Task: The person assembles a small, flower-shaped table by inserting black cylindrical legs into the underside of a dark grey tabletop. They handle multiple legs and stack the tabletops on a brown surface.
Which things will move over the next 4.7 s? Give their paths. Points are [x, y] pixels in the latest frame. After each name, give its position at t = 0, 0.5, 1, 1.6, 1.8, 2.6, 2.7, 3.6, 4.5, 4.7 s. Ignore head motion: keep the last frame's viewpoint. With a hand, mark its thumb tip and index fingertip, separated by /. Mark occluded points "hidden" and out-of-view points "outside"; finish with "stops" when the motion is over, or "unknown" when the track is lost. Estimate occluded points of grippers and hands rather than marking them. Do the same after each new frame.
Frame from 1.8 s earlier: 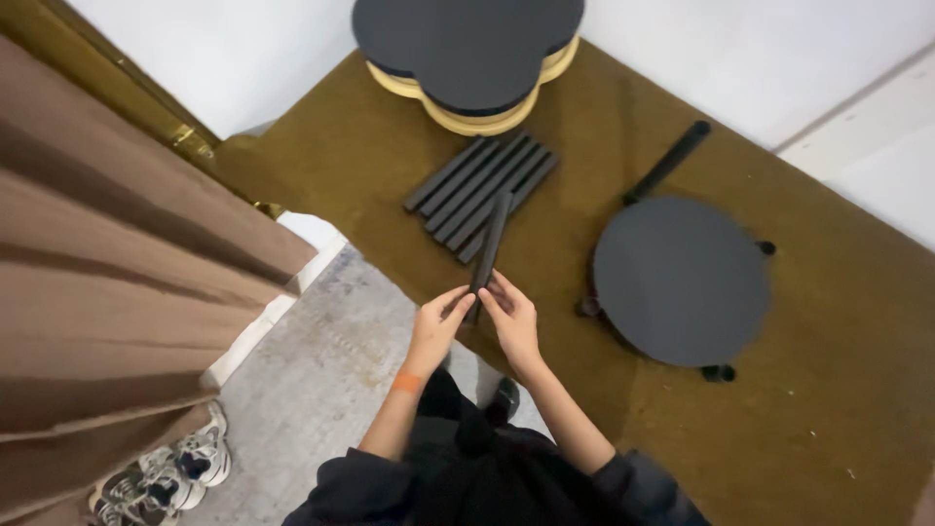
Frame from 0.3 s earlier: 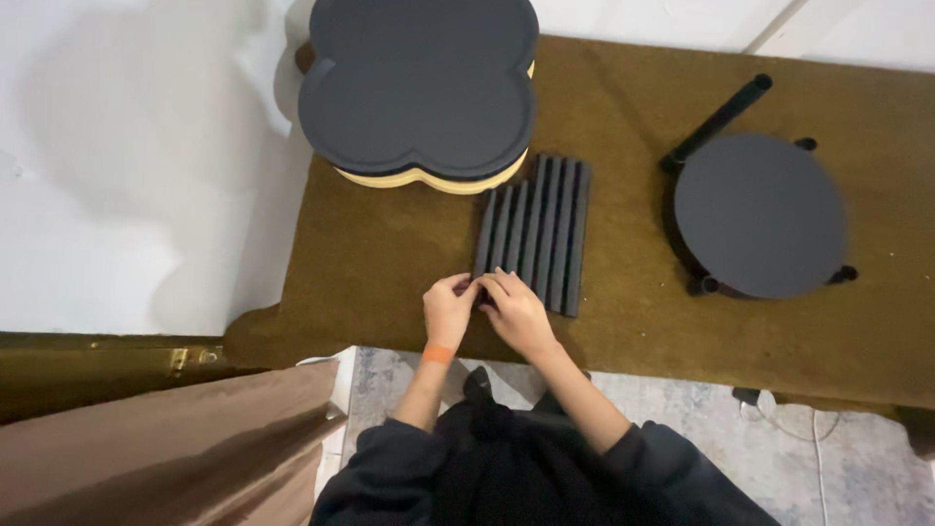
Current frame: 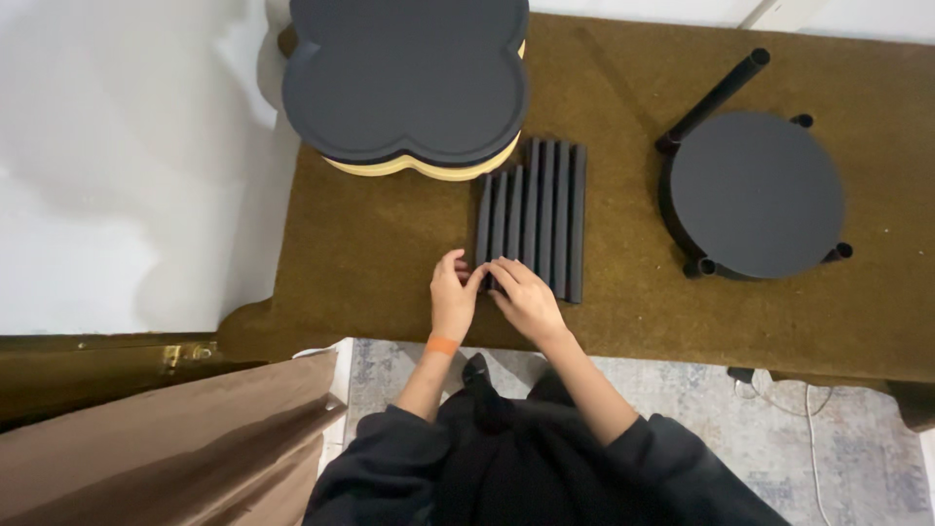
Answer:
round black tray with sockets: [755, 194] [755, 194] [755, 194] [763, 199] [764, 194] [774, 199] [766, 195] [753, 186] [744, 185] [742, 183]
short black tube: [713, 101] [713, 101] [713, 101] [710, 124] [696, 152] [710, 186] [697, 196] [692, 210] [707, 202] [702, 204]
left hand: [482, 266]/[463, 253] [521, 262]/[508, 237] [666, 287]/[689, 244] [714, 285]/[729, 254] [708, 276]/[717, 256] [756, 188]/[728, 169] [739, 188]/[720, 190] [725, 201]/[715, 211] [736, 204]/[727, 202] [739, 204]/[730, 209]
right hand: [495, 295]/[491, 264] [552, 289]/[566, 253] [679, 285]/[679, 262] [718, 313]/[720, 292] [768, 303]/[774, 300] [704, 236]/[729, 193] [704, 237]/[724, 194] [705, 230]/[713, 193] [695, 232]/[705, 200] [696, 233]/[703, 200]

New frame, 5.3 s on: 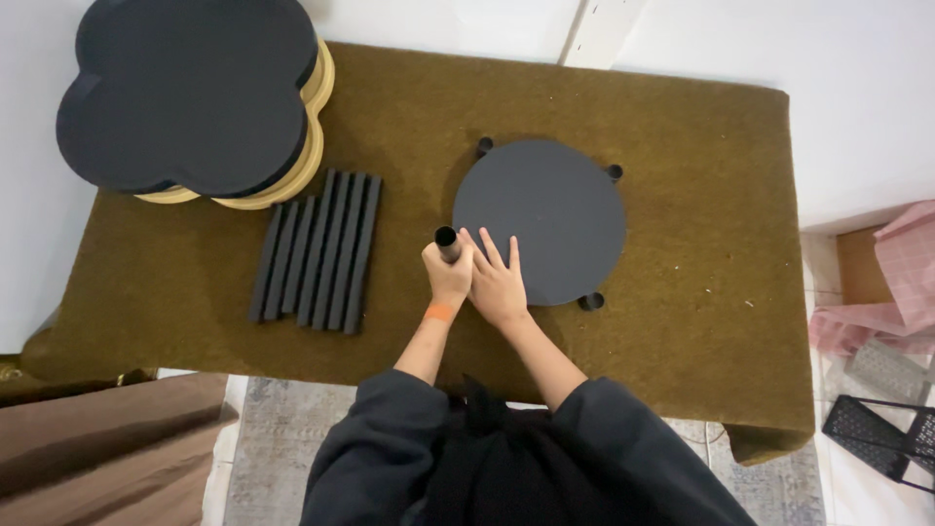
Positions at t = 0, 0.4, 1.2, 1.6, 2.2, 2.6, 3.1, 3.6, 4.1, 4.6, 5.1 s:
short black tube: [451, 253] [389, 186] [351, 354] [291, 334] [209, 298] [222, 258] [243, 259] stops
left hand: [467, 239]/[464, 253] [413, 199]/[405, 215] [350, 354]/[361, 353] [269, 399]/[278, 382] [161, 353]/[170, 346] [173, 304]/[182, 301] [197, 303]/[192, 296] [190, 307]/[183, 303] [285, 301]/[278, 289] [440, 282]/[436, 263] [463, 233]/[440, 208]
right hand: [463, 277]/[459, 240] [452, 279]/[460, 236] [360, 392]/[353, 369] [267, 377]/[274, 362] [177, 377]/[180, 351] [180, 340]/[184, 320] [186, 327]/[196, 315] [237, 345]/[241, 344] [370, 312]/[369, 312] [564, 309]/[554, 308] [596, 257]/[640, 255]

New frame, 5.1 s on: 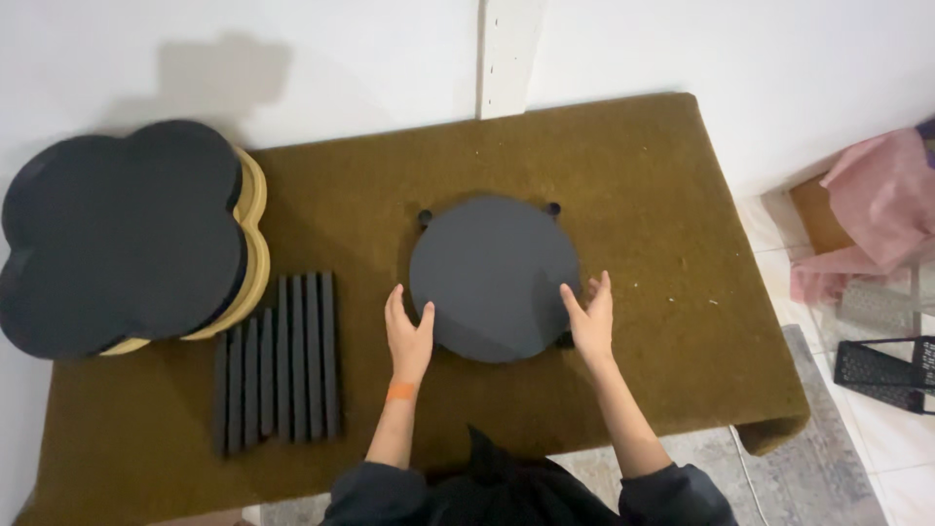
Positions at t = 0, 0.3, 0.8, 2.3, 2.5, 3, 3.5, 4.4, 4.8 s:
round black tray with sockets: [494, 278] [496, 283] [464, 280] [28, 491] [36, 439] [20, 267] [71, 233] [71, 214] [71, 214]
short black tube: [235, 389] [235, 389] [235, 389] [235, 389] [235, 389] [235, 389] [235, 389] [235, 389] [212, 361]
left hand: [428, 305]/[398, 286] [439, 293]/[408, 278] [387, 312]/[366, 289] outside outside outside outside outside [127, 376]/[126, 359]
right hand: [564, 287]/[606, 271] [550, 286]/[581, 270] [556, 277]/[551, 255] [120, 432]/[117, 377] [123, 377]/[117, 337] [103, 271]/[124, 231] [137, 239]/[164, 214] [146, 275]/[174, 249] [167, 370]/[177, 348]

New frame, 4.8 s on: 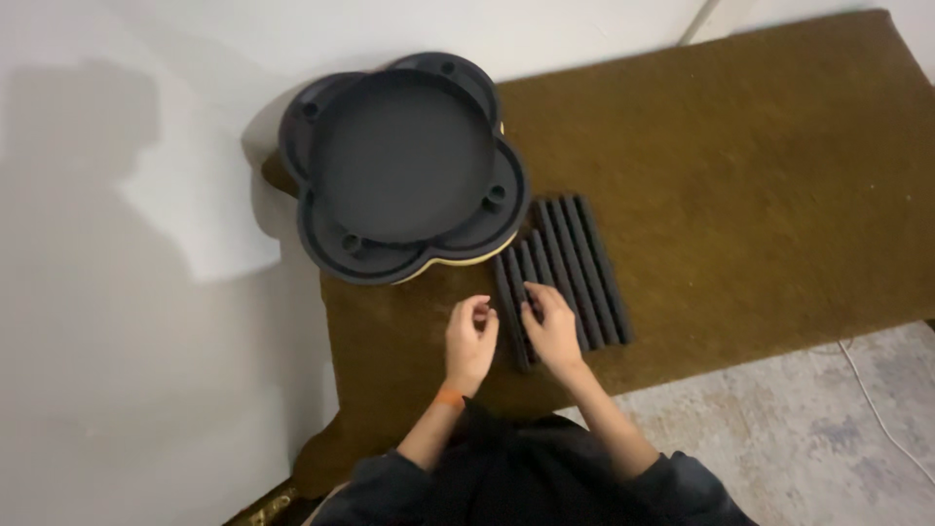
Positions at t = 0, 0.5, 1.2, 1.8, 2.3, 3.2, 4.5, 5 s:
short black tube: [520, 301] [517, 317] [445, 242] [423, 161] [436, 140] stops
short black tube: [510, 311] [503, 316] [428, 255] [403, 168] [412, 151] stops
pair of short black tubes: [542, 278] [542, 278] [542, 278] [542, 278] [538, 283] [530, 294] [381, 161] [397, 155]
left hand: [492, 312]/[483, 296] [518, 326]/[508, 310] [446, 265]/[408, 235] [413, 165]/[394, 149] [444, 204]/[436, 184] [530, 307]/[512, 287] [379, 175]/[362, 157] [395, 169]/[379, 152]
right hand: [527, 305]/[529, 283] [525, 333]/[527, 307] [456, 300]/[457, 253] [425, 186]/[421, 162] [472, 206]/[466, 187] [538, 294]/[550, 270] [396, 179]/[395, 153] [412, 179]/[401, 152]

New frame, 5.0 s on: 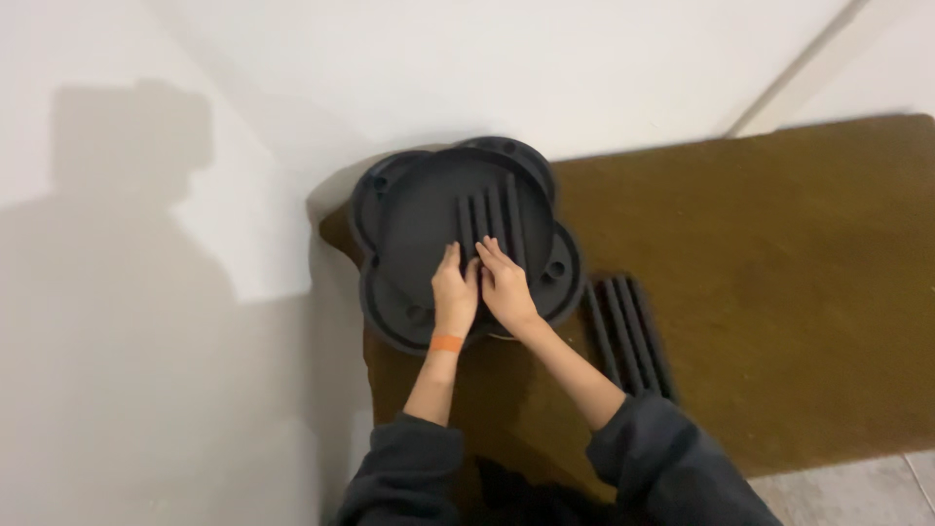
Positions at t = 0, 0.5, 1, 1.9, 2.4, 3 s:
bunch of four long black tubes: [630, 346] [630, 346] [630, 344] [546, 289] [414, 209] [425, 217]
left hand: [471, 255]/[456, 238] [570, 367]/[576, 356] [628, 376]/[596, 345] [547, 333]/[532, 305] [416, 229]/[391, 210] [418, 230]/[391, 218]
right hand: [487, 266]/[478, 241] [647, 318]/[649, 302] [643, 364]/[660, 354] [565, 324]/[568, 298] [429, 234]/[439, 214] [441, 240]/[465, 205]

